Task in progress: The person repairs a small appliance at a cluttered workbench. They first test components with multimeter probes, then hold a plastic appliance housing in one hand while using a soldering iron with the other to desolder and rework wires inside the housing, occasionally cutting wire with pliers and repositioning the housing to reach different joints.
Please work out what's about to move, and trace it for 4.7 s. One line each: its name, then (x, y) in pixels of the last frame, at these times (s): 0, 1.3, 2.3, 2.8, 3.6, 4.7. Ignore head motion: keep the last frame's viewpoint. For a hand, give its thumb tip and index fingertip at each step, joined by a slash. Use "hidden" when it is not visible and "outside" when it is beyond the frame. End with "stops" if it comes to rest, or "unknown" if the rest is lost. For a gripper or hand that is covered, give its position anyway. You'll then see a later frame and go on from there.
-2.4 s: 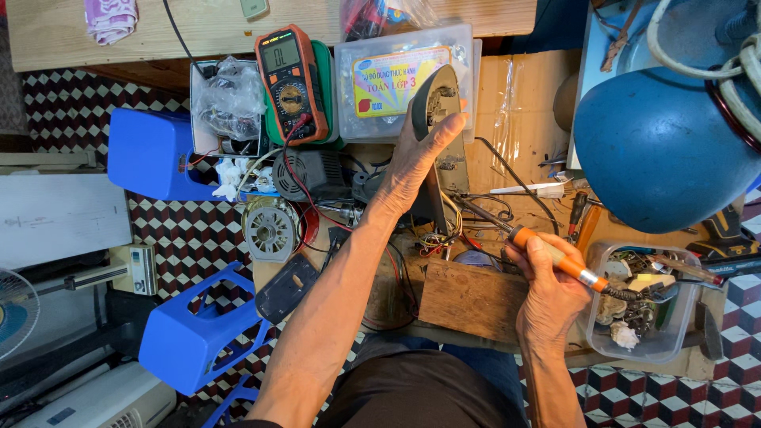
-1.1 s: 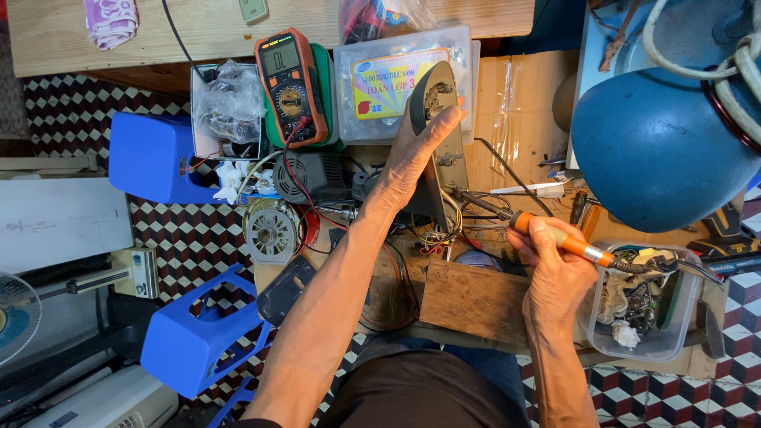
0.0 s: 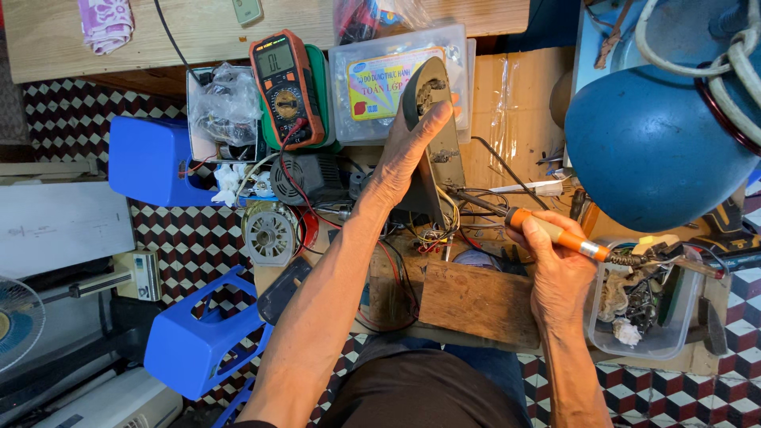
grey-brown plastic appliance housing: (433, 140) (422, 115) (428, 145) (430, 147) stops
orange-handled soldering iron: (546, 231) (559, 236) (538, 225) (541, 225) (546, 229) (559, 241)
left hand: (437, 115)/(434, 83) (408, 54)/(426, 56) (434, 127)/(426, 86) (439, 132)/(431, 91) (440, 134)/(434, 90) (441, 129)/(428, 86)
right hand: (532, 225)/(537, 212) (548, 221)/(549, 218) (521, 208)/(527, 219) (526, 206)/(528, 216) (533, 209)/(533, 216) (544, 223)/(547, 226)

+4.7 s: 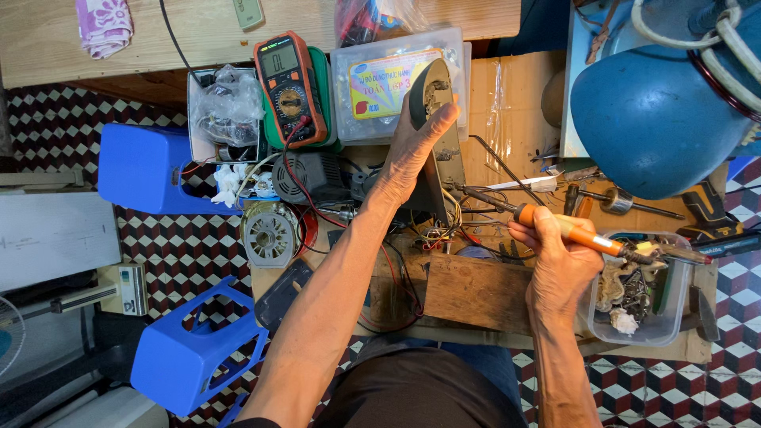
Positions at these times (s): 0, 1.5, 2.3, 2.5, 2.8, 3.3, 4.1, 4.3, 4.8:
grey-brown plastic appliance housing: (438, 140) (440, 142) (438, 141) (439, 142) (439, 142) (438, 141) (438, 142) (438, 143) (430, 124)
orange-handled soldering iron: (559, 228) (554, 213) (542, 217) (543, 215) (544, 217) (555, 221) (557, 209) (559, 209) (566, 223)
left hand: (446, 120)/(428, 85) (448, 122)/(439, 88) (447, 123)/(435, 87) (448, 120)/(439, 88) (448, 121)/(439, 88) (447, 122)/(434, 87) (447, 125)/(435, 87) (447, 125)/(437, 89) (425, 83)/(417, 62)
right hand: (544, 211)/(547, 215) (538, 198)/(538, 204) (528, 202)/(531, 208) (529, 201)/(535, 206) (531, 201)/(535, 209) (542, 205)/(543, 209) (541, 191)/(547, 195) (543, 190)/(547, 195) (554, 207)/(562, 203)

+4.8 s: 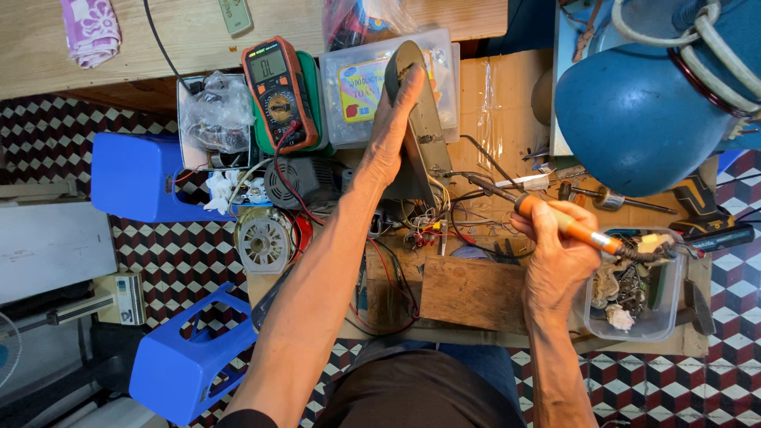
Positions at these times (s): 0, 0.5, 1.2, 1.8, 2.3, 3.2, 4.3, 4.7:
grey-brown plastic appliance housing: (420, 126) (407, 111) (407, 109) (412, 120) (402, 142) (376, 205) (386, 204) (385, 204)
orange-handled soldering iron: (558, 221) (535, 215) (516, 194) (518, 207) (527, 209) (534, 241) (531, 224) (532, 228)
left hand: (413, 85)/(406, 64) (384, 57)/(402, 60) (387, 64)/(390, 59) (396, 78)/(404, 69) (394, 118)/(391, 100) (357, 211)/(343, 143) (365, 209)/(353, 141) (366, 206)/(353, 141)
right hand: (545, 205)/(553, 201) (518, 205)/(527, 195) (496, 193)/(501, 180) (496, 203)/(504, 190) (507, 198)/(512, 192) (511, 246)/(516, 227) (512, 233)/(506, 218) (513, 239)/(509, 221)

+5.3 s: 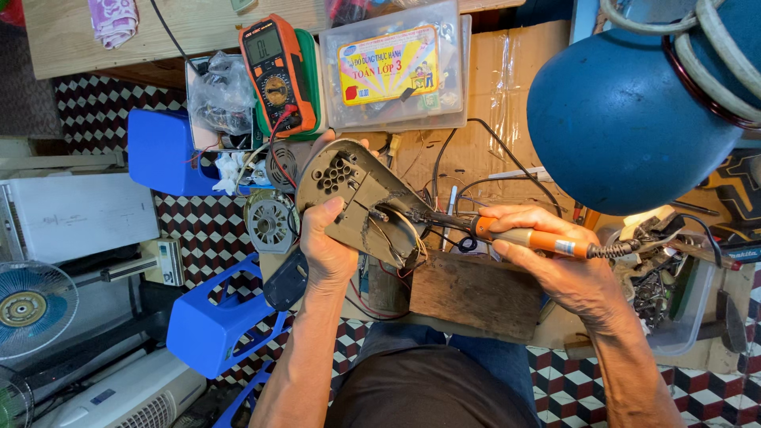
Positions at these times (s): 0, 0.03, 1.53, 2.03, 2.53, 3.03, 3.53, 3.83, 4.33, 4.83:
grey-brown plastic appliance housing: (361, 201) (362, 201) (357, 203) (357, 201) (354, 203) (357, 203) (347, 204) (347, 191) (357, 145) (360, 137)
orange-handled soldering iron: (523, 237) (522, 237) (537, 241) (533, 231) (529, 240) (527, 244) (519, 230) (520, 220) (527, 195) (522, 201)
left hand: (332, 203)/(330, 134) (332, 203)/(329, 134) (326, 205)/(328, 142) (328, 202)/(329, 140) (324, 204)/(327, 142) (326, 205)/(328, 140) (313, 202)/(318, 140) (312, 181)/(320, 122) (313, 90)/(345, 83) (321, 68)/(352, 66)
right hand: (499, 249)/(493, 231) (499, 250)/(492, 231) (517, 224)/(521, 228) (514, 215)/(514, 220) (509, 227)/(513, 231) (506, 233)/(512, 233) (494, 229)/(504, 214) (495, 225)/(498, 204) (506, 202)/(507, 184) (503, 212)/(501, 193)

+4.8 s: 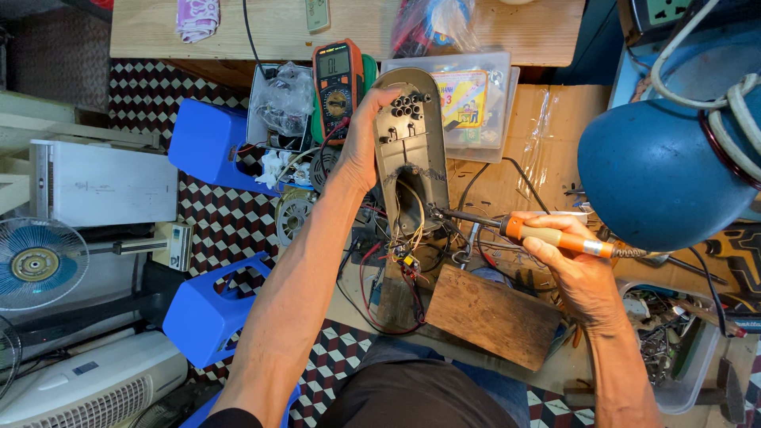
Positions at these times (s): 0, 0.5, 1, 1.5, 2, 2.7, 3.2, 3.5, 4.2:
grey-brown plastic appliance housing: (410, 155) (396, 151) (386, 156) (384, 156) (356, 160) (345, 168) (350, 168) (354, 167) (364, 168)
orange-handled soldering iron: (548, 237) (532, 248) (517, 264) (512, 263) (487, 275) (469, 295) (474, 289) (474, 286) (481, 271)
left hand: (391, 91)/(415, 93) (373, 90)/(390, 90) (363, 92)/(394, 95) (359, 92)/(389, 95) (322, 97)/(369, 86) (308, 113)/(352, 92) (313, 116)/(359, 94) (318, 114)/(363, 94) (334, 121)/(375, 112)
right hand: (529, 244)/(529, 226) (510, 256)/(511, 235) (495, 275)/(495, 250) (491, 271)/(493, 248) (465, 282)/(467, 258) (447, 302)/(454, 280) (461, 297)/(455, 276) (461, 297)/(454, 273) (467, 284)/(455, 265)

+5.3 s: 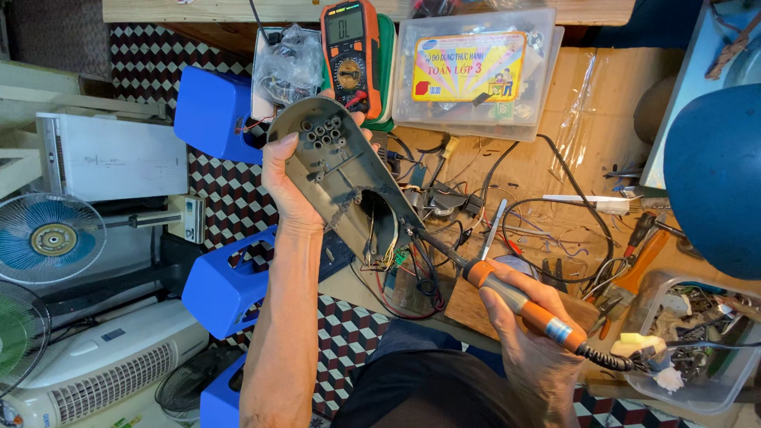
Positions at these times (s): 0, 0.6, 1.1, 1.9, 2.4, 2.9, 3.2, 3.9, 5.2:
orange-handled soldering iron: (511, 298) (502, 303) (499, 308) (497, 302) (495, 306) (514, 294) (517, 292) (529, 284) (502, 293)
left hand: (289, 137)/(327, 94) (286, 140)/(324, 98) (294, 136)/(334, 94) (297, 132)/(338, 95) (305, 137)/(347, 100) (302, 137)/(342, 95) (307, 136)/(351, 96) (297, 133)/(338, 93) (292, 132)/(329, 92)
right hand: (489, 294)/(503, 270) (483, 306)/(497, 283) (476, 308)/(487, 283) (476, 305)/(486, 279) (478, 312)/(474, 286) (491, 295)/(497, 267) (495, 299)/(497, 267) (504, 287)/(512, 254) (476, 292)/(482, 263)

